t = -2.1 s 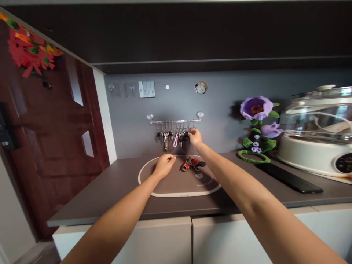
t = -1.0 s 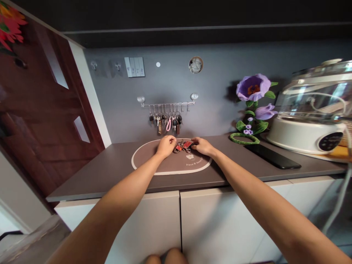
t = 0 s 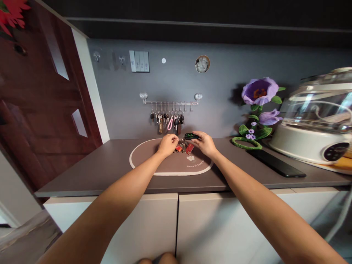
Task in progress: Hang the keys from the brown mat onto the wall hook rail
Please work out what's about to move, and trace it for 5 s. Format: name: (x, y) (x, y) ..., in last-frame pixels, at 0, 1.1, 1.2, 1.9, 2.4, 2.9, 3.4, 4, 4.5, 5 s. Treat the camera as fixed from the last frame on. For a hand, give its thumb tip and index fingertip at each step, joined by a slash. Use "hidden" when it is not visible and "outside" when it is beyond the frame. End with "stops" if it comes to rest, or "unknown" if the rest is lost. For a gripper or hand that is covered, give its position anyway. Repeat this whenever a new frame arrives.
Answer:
key bunch with black car fob and red tag: (189, 142) (184, 131) (184, 131) (183, 132) (180, 136) (180, 137) (179, 136) (184, 133) (190, 123) (187, 118)
left hand: (177, 140)/(179, 141) (179, 137)/(183, 132) (179, 137)/(183, 133) (175, 128)/(177, 126) (172, 127)/(173, 126) (172, 127)/(172, 126) (173, 128)/(174, 126) (177, 130)/(178, 133) (177, 134)/(178, 139) (177, 134)/(178, 139)
right hand: (194, 139)/(192, 132) (192, 130)/(193, 123) (192, 130)/(193, 123) (194, 129)/(192, 126) (191, 132)/(189, 135) (185, 131)/(184, 131) (178, 127)/(177, 129) (189, 122)/(188, 125) (193, 109)/(192, 115) (189, 107)/(189, 111)

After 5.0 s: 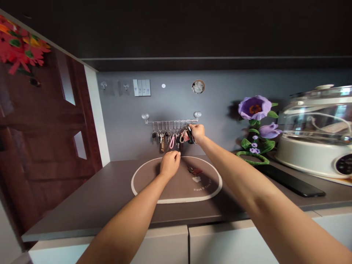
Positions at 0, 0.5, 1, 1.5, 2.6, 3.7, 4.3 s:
small key set with red tag: (195, 172) (195, 172) (195, 172) (195, 172) (193, 172) (189, 166) (189, 162)
left hand: (179, 153)/(180, 158) (179, 154)/(180, 158) (179, 154)/(181, 159) (181, 158)/(184, 159) (187, 168)/(188, 170) (184, 156)/(185, 158) (184, 155)/(185, 156)
right hand: (189, 125)/(189, 129) (189, 128)/(189, 131) (189, 129)/(189, 133) (191, 138)/(192, 139) (192, 167)/(190, 166) (189, 159)/(187, 159) (190, 156)/(189, 157)

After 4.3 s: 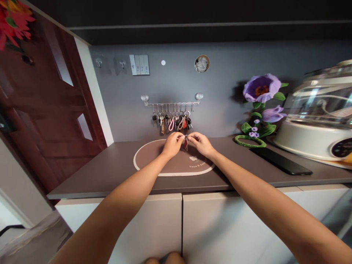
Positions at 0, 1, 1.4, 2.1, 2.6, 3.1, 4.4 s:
small key set with red tag: (186, 142) (198, 113) (196, 113) (194, 117) (193, 117) (193, 117) hidden
left hand: (183, 137)/(184, 138) (181, 141)/(182, 144) (181, 141)/(182, 144) (181, 141)/(182, 143) (180, 140)/(176, 132) (166, 154)/(153, 126) (160, 108)/(161, 114)
right hand: (189, 138)/(188, 138) (199, 109)/(199, 110) (195, 111)/(195, 111) (195, 114)/(194, 116) (195, 126)/(195, 123) (186, 150)/(196, 125) (188, 112)/(189, 115)

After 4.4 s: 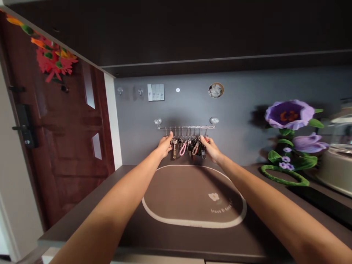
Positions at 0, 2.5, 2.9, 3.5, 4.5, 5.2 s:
key bunch with black car fob and red tag: (199, 147) hidden hidden (203, 180) hidden (210, 182)
keychain with tan patterned strap: (174, 150) hidden hidden (161, 182) hidden (159, 182)
keychain with pink loop: (183, 148) (191, 126) (179, 160) (174, 187) stops
keychain with dark brown leather fob: (192, 152) (196, 132) (187, 169) (183, 185) stops
black-headed key set: (179, 144) hidden hidden (167, 182) stops
left hand: (172, 132)/(173, 138) (177, 123)/(184, 120) (170, 155)/(176, 152) (166, 168)/(164, 168) (154, 162)/(153, 185) (163, 155)/(162, 162)

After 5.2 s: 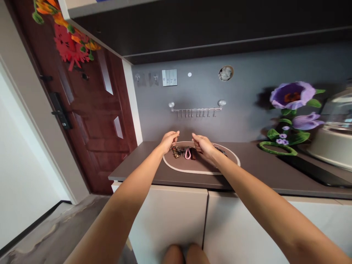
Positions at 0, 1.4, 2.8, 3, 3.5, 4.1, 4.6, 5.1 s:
small silver key on ring: hidden (170, 146) (176, 138) (176, 138) (178, 125) (177, 119) (177, 122) (177, 122)
left hand: (179, 131)/(178, 136) (169, 143)/(169, 145) (174, 135)/(175, 137) (175, 135)/(176, 136) (170, 134)/(171, 136) (169, 135)/(171, 137) stops
right hand: (195, 132)/(195, 141) (178, 143)/(177, 145) (178, 136)/(177, 138) (179, 135)/(178, 137) (181, 122)/(181, 123) (179, 116)/(179, 116) (180, 120)/(179, 120) (180, 125)/(180, 124)

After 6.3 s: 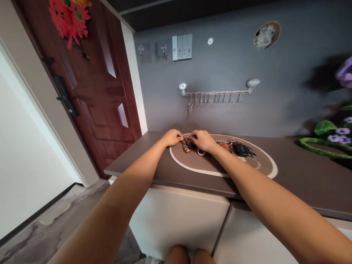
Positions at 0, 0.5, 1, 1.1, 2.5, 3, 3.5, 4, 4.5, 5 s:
keychain with tan patterned strap: (185, 145) (185, 144) (185, 141) (186, 141) (191, 131) (190, 132) (187, 132) (192, 132) (190, 132) (186, 131)
left hand: (183, 138)/(183, 140) (180, 133)/(182, 137) (183, 126)/(185, 129) (185, 125)/(186, 128) (185, 119)/(185, 120) (185, 119)/(184, 120) (185, 122)/(185, 122) (192, 124)/(191, 121) (189, 126)/(192, 123) (189, 121)/(188, 123)
right hand: (192, 137)/(190, 138) (192, 137)/(190, 139) (191, 132)/(188, 129) (189, 131)/(188, 126) (191, 125)/(192, 120) (191, 122)/(191, 121) (190, 123)/(190, 123) (192, 123)/(190, 124) (194, 121)/(192, 123) (192, 122)/(192, 125)

